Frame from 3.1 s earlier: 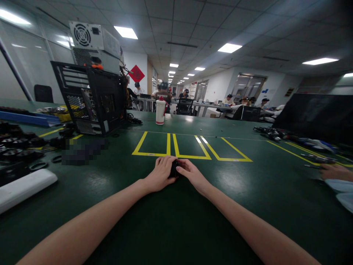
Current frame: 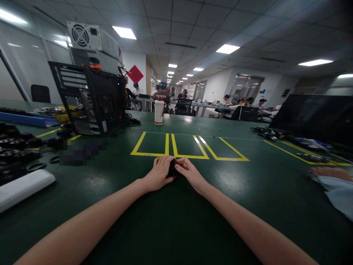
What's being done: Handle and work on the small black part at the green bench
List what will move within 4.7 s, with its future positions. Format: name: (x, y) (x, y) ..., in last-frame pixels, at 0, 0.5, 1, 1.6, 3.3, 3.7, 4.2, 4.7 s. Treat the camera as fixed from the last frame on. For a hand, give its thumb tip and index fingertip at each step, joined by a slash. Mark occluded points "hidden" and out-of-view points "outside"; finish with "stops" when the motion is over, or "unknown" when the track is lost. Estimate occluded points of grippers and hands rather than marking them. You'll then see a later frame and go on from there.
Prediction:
small black cylindrical part: (172, 169) (172, 168) (172, 168) (174, 167) hidden hidden hidden (115, 203)
right hand: (177, 167)/(176, 163) (176, 169)/(176, 163) (176, 171)/(176, 163) (176, 172)/(175, 161) (152, 259)/(144, 236) unknown

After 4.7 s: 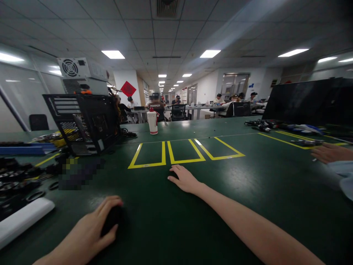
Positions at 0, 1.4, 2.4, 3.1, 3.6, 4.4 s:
small black cylindrical part: (112, 220) (167, 172) stops
left hand: (113, 224)/(120, 204) (171, 179)/(171, 161) (171, 182)/(171, 163) stops

